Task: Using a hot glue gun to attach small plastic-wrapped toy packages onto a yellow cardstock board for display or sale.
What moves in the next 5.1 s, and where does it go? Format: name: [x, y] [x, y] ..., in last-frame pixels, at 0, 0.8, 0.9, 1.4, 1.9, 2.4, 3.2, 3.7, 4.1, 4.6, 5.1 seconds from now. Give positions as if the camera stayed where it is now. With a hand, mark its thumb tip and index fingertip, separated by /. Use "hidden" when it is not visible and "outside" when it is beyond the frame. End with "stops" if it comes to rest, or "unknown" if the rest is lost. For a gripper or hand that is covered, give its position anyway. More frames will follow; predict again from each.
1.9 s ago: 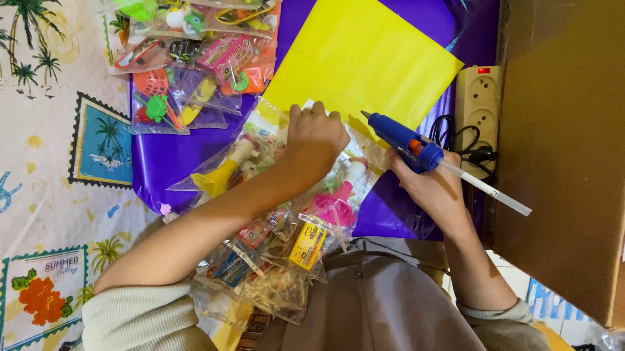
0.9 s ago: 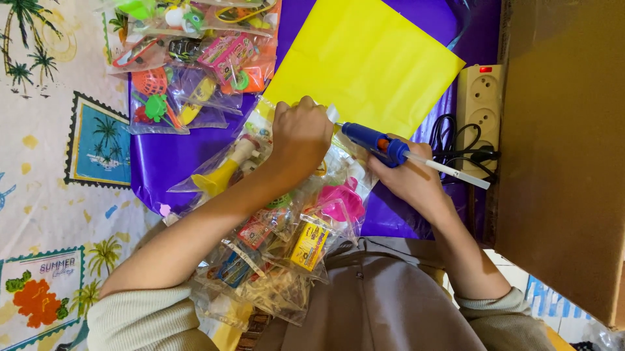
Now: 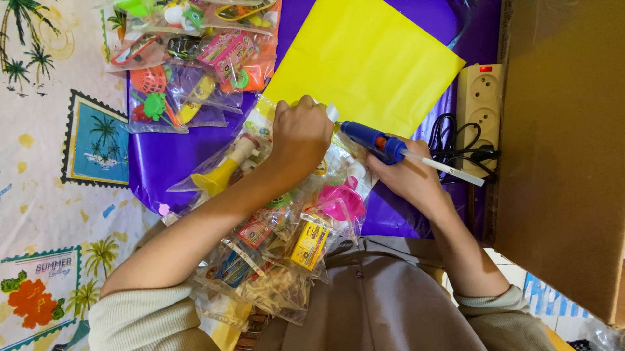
blue hot glue gun: [375, 142] [379, 146] [379, 146] [382, 148] [383, 149] [388, 149] [400, 141] [403, 149] [387, 165] [402, 161] [392, 162]
bagged toy skateboard with white header: [328, 162] [328, 162] [328, 162] [327, 162] [327, 162] [329, 162] [335, 166] [334, 169] stops
left hand: [330, 112]/[319, 112] [332, 111]/[319, 109] [332, 111]/[319, 110] [331, 112]/[319, 111] [331, 112]/[319, 112] [333, 110]/[323, 111] [337, 132]/[336, 121] [341, 151]/[338, 127] [336, 149]/[339, 128] [338, 137]/[339, 117] [334, 142]/[337, 122]
right hand: [364, 151]/[381, 162] [370, 153]/[388, 167] [370, 152]/[387, 170] [369, 159]/[387, 171] [373, 159]/[392, 174] [379, 164]/[396, 166] [386, 151]/[396, 162] [387, 164]/[403, 166] [393, 184]/[400, 165] [401, 180]/[403, 173] [384, 169]/[394, 177]

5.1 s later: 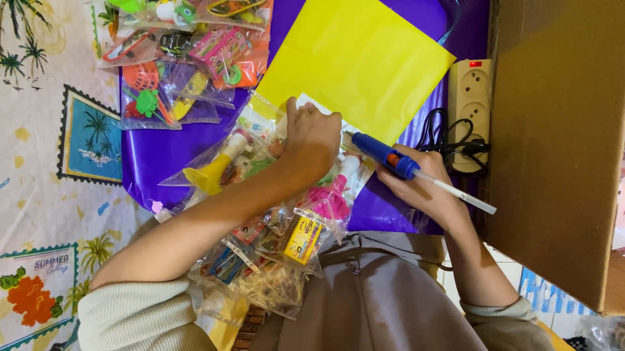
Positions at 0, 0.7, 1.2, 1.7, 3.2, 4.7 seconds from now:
blue hot glue gun: [386, 156] [382, 153] [383, 154] [383, 154] [377, 155] [435, 186]
bagged toy skateboard with white header: [330, 170] [330, 170] [330, 170] [330, 170] [324, 168] [308, 140]
left hand: [328, 139]/[331, 119] [330, 142]/[332, 121] [329, 142]/[333, 123] [330, 143]/[332, 125] [341, 144]/[347, 122] [320, 108]/[311, 104]
right hand: [378, 163]/[388, 170] [373, 162]/[393, 171] [377, 162]/[394, 173] [375, 167]/[394, 174] [386, 178]/[390, 157] [360, 152]/[350, 137]

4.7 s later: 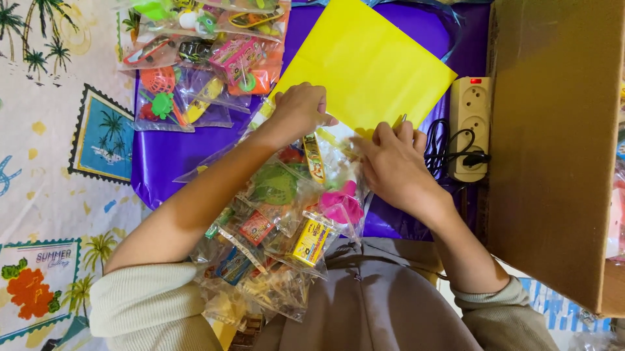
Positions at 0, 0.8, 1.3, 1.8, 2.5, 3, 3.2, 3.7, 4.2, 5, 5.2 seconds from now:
bagged orange toy box with white header: hidden hidden hidden hidden hidden hidden hidden hidden outside [388, 176] [313, 215]
left hand: [329, 121]/[321, 117] [314, 113]/[308, 106] [291, 109]/[306, 100] [345, 136]/[349, 130] [540, 187]/[624, 131] [525, 201]/[612, 179] [526, 196]/[601, 174] [556, 211]/[604, 171] [599, 231]/outside [332, 206]/[331, 176] [268, 251]/[268, 230]
right hand: [367, 161]/[358, 148] [365, 153]/[350, 147] [366, 154]/[354, 141] [380, 176]/[372, 165] [564, 290]/[582, 252] outside outside outside outside [471, 205]/[499, 125] [377, 262]/[377, 220]

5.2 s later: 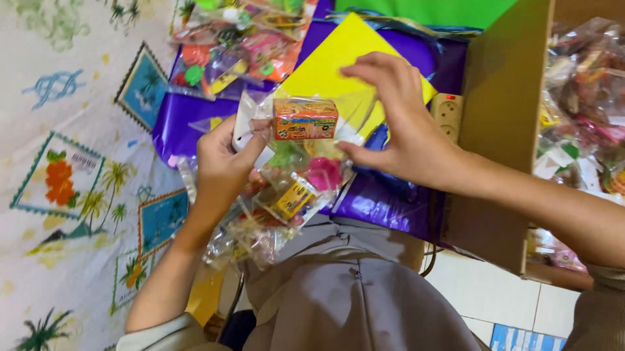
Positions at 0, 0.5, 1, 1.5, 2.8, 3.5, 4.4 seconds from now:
bagged orange toy box with white header: [305, 119] [287, 169] [331, 204] [323, 191] [285, 204] [274, 187] [275, 188]
left hand: [266, 136]/[269, 128] [276, 194]/[261, 154] [306, 196]/[281, 170] [329, 218]/[311, 186] [259, 219]/[237, 179] [251, 205]/[240, 182] [244, 199]/[245, 185]
right hand: [345, 144]/[346, 72] [301, 192]/[294, 162] [309, 197]/[309, 184] [309, 154]/[297, 125] [305, 158]/[302, 158] [310, 134]/[312, 138] [310, 122]/[311, 142]

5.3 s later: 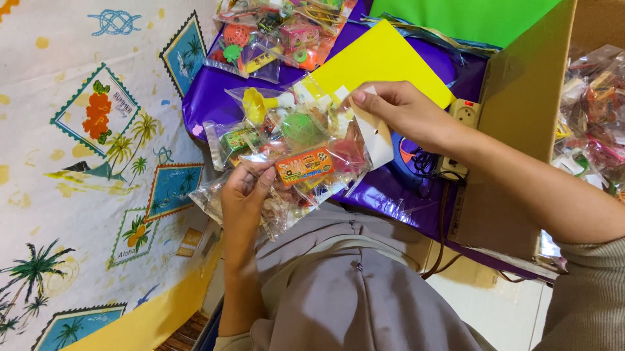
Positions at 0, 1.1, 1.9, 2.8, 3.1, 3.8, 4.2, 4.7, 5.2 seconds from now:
blue hot glue gun: [403, 168] [403, 168] [403, 168] [403, 168] [403, 168] [410, 111] [385, 87] [360, 71] [357, 55]
bagged orange toy box with white header: [307, 165] [306, 138] [299, 168] [269, 172] [273, 175] [249, 149] [256, 98] [289, 79] [313, 83]
left hand: [274, 168]/[274, 163] [277, 173]/[241, 139] [325, 177]/[281, 134] [299, 184]/[250, 136] [303, 189]/[259, 139] [278, 164]/[229, 112] [274, 118]/[244, 60] [296, 99]/[280, 58] [323, 112]/[304, 65]
right hand: [358, 94]/[350, 112] [363, 129]/[348, 126] [369, 103]/[361, 118] [417, 206]/[426, 197] [390, 194]/[396, 170] [401, 137]/[395, 128] [378, 110]/[370, 109] [350, 91]/[353, 97] [337, 85]/[344, 78]

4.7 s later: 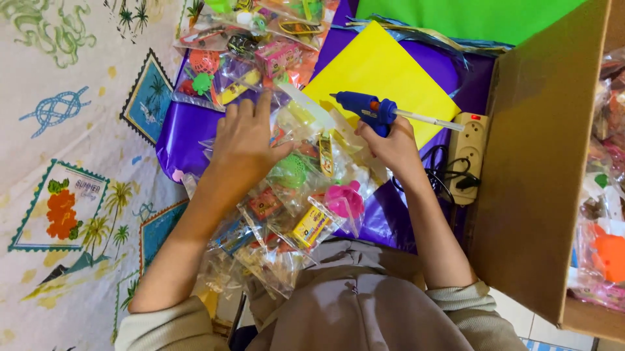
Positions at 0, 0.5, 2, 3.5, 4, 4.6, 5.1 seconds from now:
blue hot glue gun: [369, 109] [360, 70] [356, 77] [350, 84] [349, 84] [351, 86] [341, 89]
bagged orange toy box with white header: [280, 119] [308, 106] [314, 122] [317, 122] [311, 112] [310, 118] [309, 119]
left hand: [293, 145]/[265, 92] [325, 140]/[296, 84] [323, 140]/[307, 111] [319, 138]/[313, 110] [320, 134]/[323, 100] [318, 139]/[314, 111] [318, 137]/[315, 117]
right hand: [357, 125]/[361, 130] [339, 110]/[347, 99] [342, 111]/[348, 99] [337, 122]/[347, 101] [336, 120]/[346, 102] [342, 113]/[342, 115] [332, 112]/[345, 109]

